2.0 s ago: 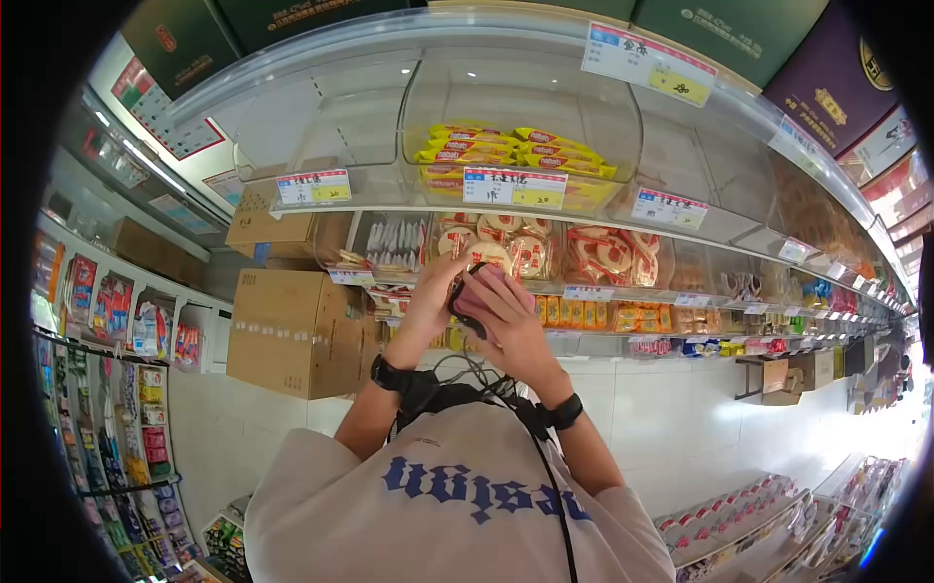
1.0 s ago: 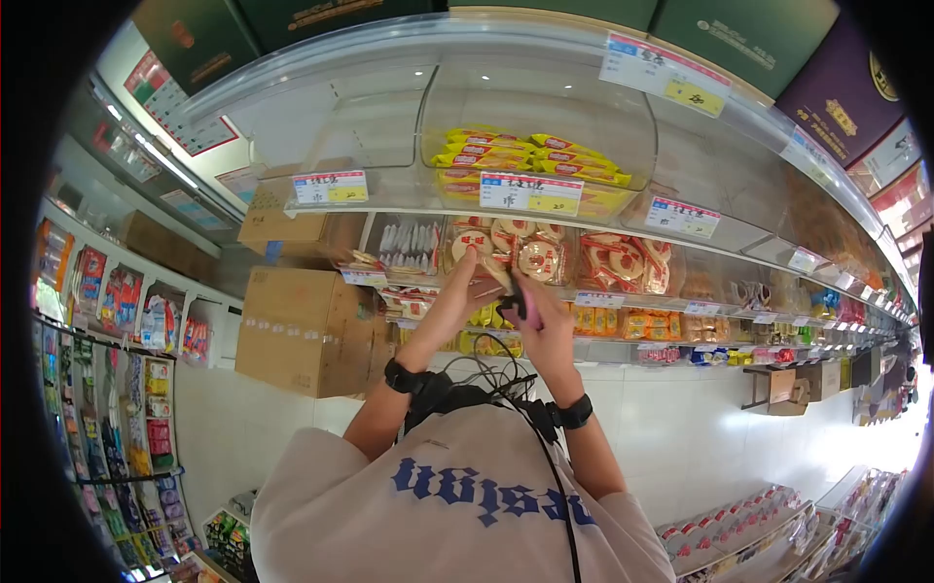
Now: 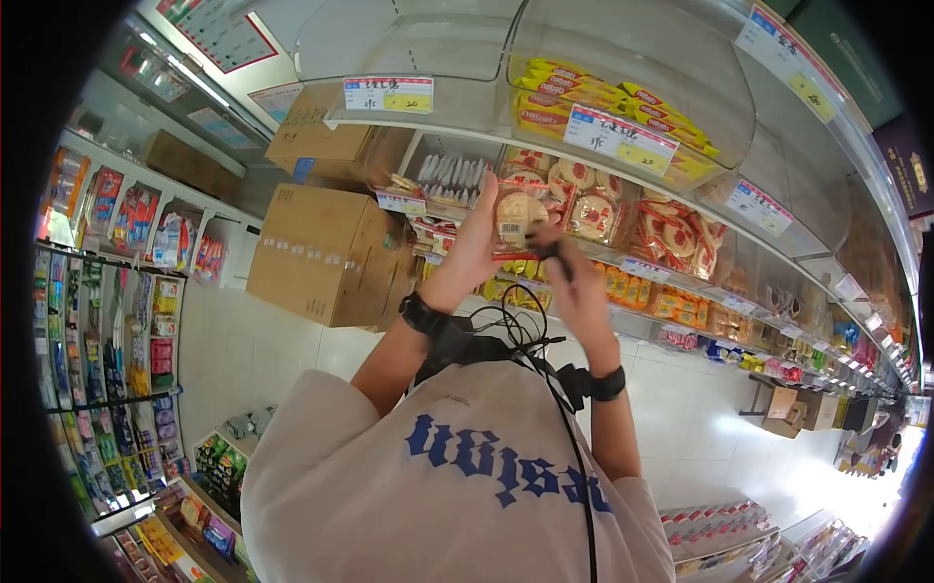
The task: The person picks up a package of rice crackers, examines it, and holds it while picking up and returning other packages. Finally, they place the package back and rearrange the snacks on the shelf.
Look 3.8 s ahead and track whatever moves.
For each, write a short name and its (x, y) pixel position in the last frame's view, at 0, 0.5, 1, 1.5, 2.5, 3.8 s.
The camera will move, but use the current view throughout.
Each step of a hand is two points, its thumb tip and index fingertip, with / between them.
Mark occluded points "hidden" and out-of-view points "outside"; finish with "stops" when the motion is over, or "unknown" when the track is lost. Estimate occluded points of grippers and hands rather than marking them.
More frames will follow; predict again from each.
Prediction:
pink and black cleaning cloth: (556, 254) (577, 230) (606, 275) (616, 249) (636, 275) (599, 287)
rice cracker packet: (518, 220) (545, 230) (582, 240) (585, 263) (551, 179) (537, 175)
left hand: (489, 172)/(539, 187) (520, 183)/(556, 197) (583, 249)/(586, 226) (588, 282)/(594, 256) (537, 196)/(530, 182) (433, 182)/(423, 176)
right hand: (546, 261)/(545, 242) (555, 240)/(570, 218) (600, 252)/(589, 264) (604, 261)/(619, 228) (658, 271)/(646, 257) (642, 275)/(615, 273)

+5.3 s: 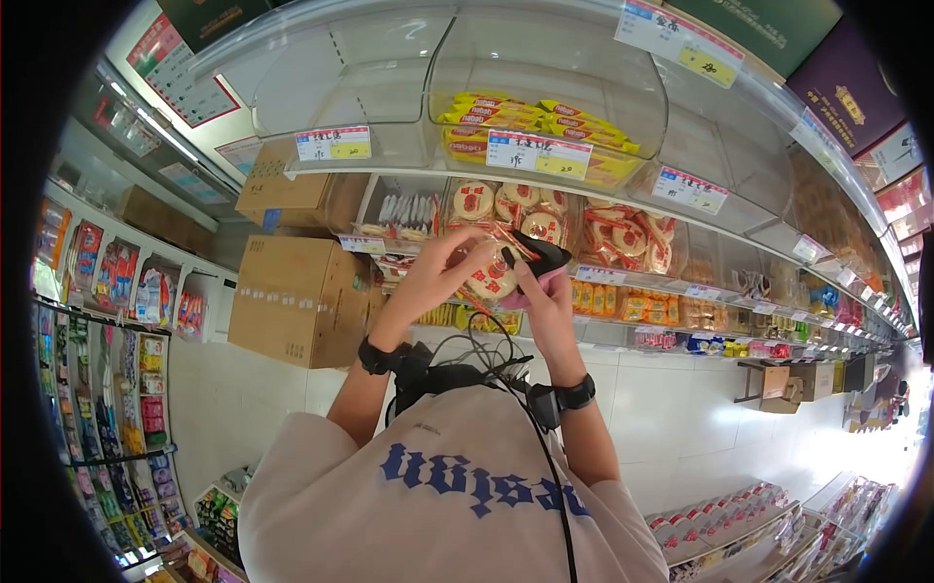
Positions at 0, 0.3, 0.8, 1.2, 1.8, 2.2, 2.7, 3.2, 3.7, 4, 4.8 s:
pink and black cleaning cloth: (534, 268) (554, 275) (539, 279) (522, 279) (547, 262) (533, 282) (564, 274) (519, 268) (558, 270) (539, 263) (502, 269)
rice cracker packet: (490, 271) (506, 262) (496, 246) (494, 247) (496, 253) (504, 249) (526, 273) (524, 257) (522, 241) (513, 231) (501, 219)
left hand: (488, 261)/(490, 240) (497, 270)/(488, 231) (487, 233)/(479, 198) (487, 238)/(477, 199) (491, 261)/(488, 222) (494, 257)/(493, 224) (515, 282)/(518, 242) (511, 285)/(517, 245) (514, 249)/(508, 217) (499, 232)/(506, 209) (473, 209)/(512, 216)
right hand: (519, 266)/(517, 257) (552, 256)/(546, 253) (575, 265)/(534, 238) (523, 275)/(510, 267) (542, 256)/(532, 252) (516, 272)/(513, 284) (563, 248)/(555, 253) (501, 275)/(515, 234) (556, 251)/(543, 248) (509, 267)/(520, 238) (480, 291)/(496, 238)

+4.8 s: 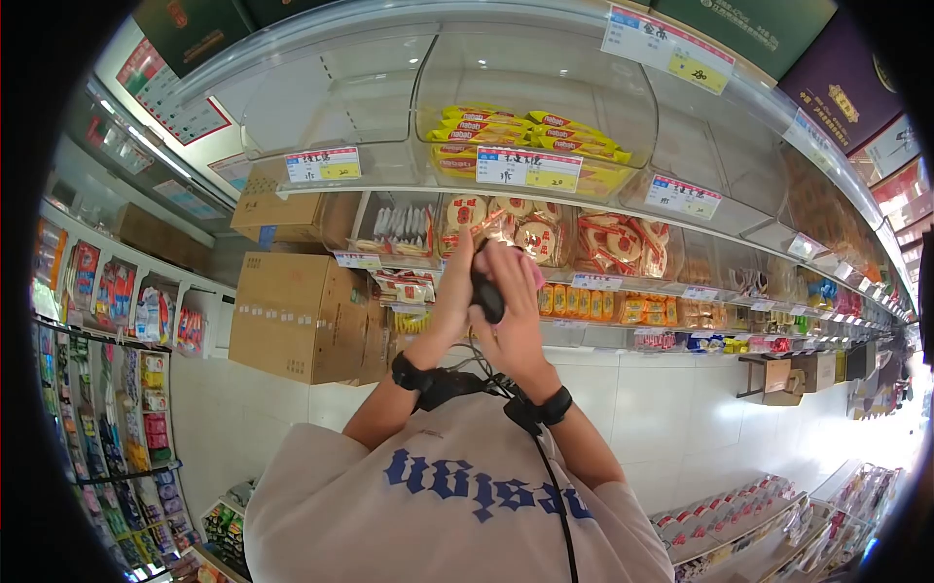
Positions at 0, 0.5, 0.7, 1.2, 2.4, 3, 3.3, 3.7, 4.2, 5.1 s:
pink and black cleaning cloth: (496, 284) (534, 282) (530, 282) (501, 290) (536, 288) (540, 306) (553, 307) (566, 304) (565, 303) (573, 311)
rice cracker packet: (493, 233) (493, 266) (494, 266) hidden (487, 258) (526, 259) (508, 244) (488, 230) (492, 214) (517, 207)
left hand: (465, 225)/(505, 230) (470, 228)/(506, 224) (473, 226)/(491, 218) (496, 252)/(507, 259) (468, 239)/(474, 254) (517, 286)/(514, 266) (500, 263)/(494, 241) (476, 234)/(466, 221) (478, 219)/(468, 205) (514, 224)/(506, 200)
right hand: (476, 307)/(489, 254) (527, 269)/(516, 271) (498, 288)/(504, 275) (495, 292)/(503, 242) (535, 268)/(523, 284) (541, 272)/(527, 287) (556, 276)/(545, 290) (583, 275)/(564, 276) (590, 273)/(560, 273) (595, 284)/(585, 283)

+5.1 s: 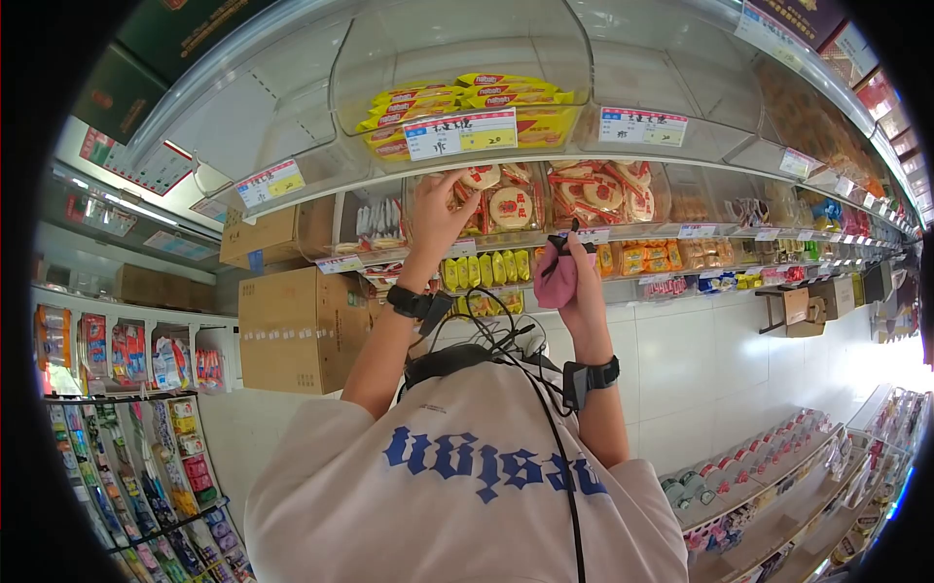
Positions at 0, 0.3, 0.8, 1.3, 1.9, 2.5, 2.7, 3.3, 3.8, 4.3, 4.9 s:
pink and black cleaning cloth: (556, 273) (542, 266) (525, 269) (528, 268) (468, 263) (511, 256) (522, 253) (497, 270) (503, 249) (492, 252) (492, 223)
rice cracker packet: hidden hidden (383, 242) (365, 237) (427, 260) (472, 228) (463, 225) (451, 242) (465, 256) (452, 252) (459, 247)
left hand: (478, 195)/(466, 173) (400, 193)/(400, 189) (378, 243)/(381, 233) (357, 226)/(355, 223) (415, 224)/(415, 215) (448, 232)/(447, 220) (438, 231)/(439, 215) (430, 222)/(435, 214) (463, 237)/(470, 226) (435, 219)/(418, 195) (476, 237)/(477, 229)
right hand: (573, 240)/(563, 241) (550, 249)/(542, 238) (529, 256)/(522, 241) (537, 254)/(530, 244) (462, 253)/(455, 256) (513, 235)/(502, 230) (528, 232)/(517, 232) (489, 261)/(486, 272) (493, 238)/(488, 242) (482, 242)/(475, 249) (484, 239)/(480, 233)

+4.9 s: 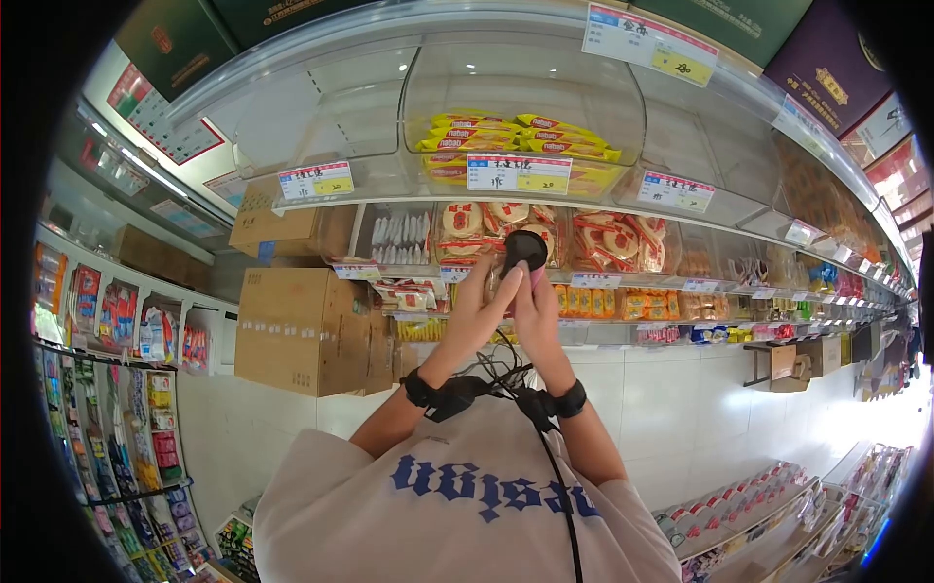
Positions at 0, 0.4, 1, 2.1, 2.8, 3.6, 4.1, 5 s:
pink and black cleaning cloth: (524, 258) (524, 290) (524, 273) (523, 288) (541, 299) (563, 306) (586, 311) (543, 305)
rice cracker packet: (493, 277) (494, 278) (496, 270) (483, 272) (509, 271) (508, 235) (549, 223) (533, 223)
left hand: (513, 271)/(511, 262) (492, 257)/(496, 251) (509, 273)/(505, 240) (473, 242)/(490, 241) (508, 278)/(498, 252) (502, 239)/(488, 217) (533, 235)/(514, 202) (389, 242)/(377, 236)
right hand: (515, 272)/(510, 266) (539, 268)/(521, 277) (513, 284)/(514, 267) (507, 293)/(502, 289) (534, 280)/(523, 291) (564, 285)/(555, 286) (587, 292)/(580, 288) (541, 286)/(537, 279)

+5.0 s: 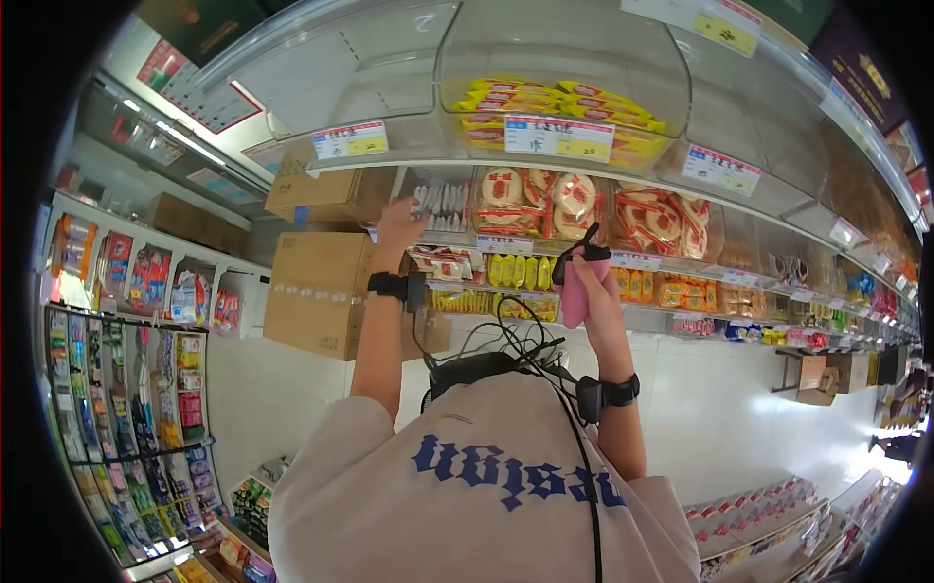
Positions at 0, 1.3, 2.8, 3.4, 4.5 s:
pink and black cleaning cloth: (579, 280) (557, 254) (558, 270) (573, 269) (579, 255)
rice cracker packet: hidden (514, 265) (521, 286) (535, 252) (543, 236)
left hand: (427, 208)/(414, 203) (522, 246)/(522, 224) (525, 280)/(530, 261) (528, 243)/(522, 229) (531, 236)/(520, 205)
right hand: (579, 259)/(574, 252) (544, 244)/(540, 250) (547, 269)/(554, 274) (567, 244)/(557, 266) (544, 258)/(549, 257)

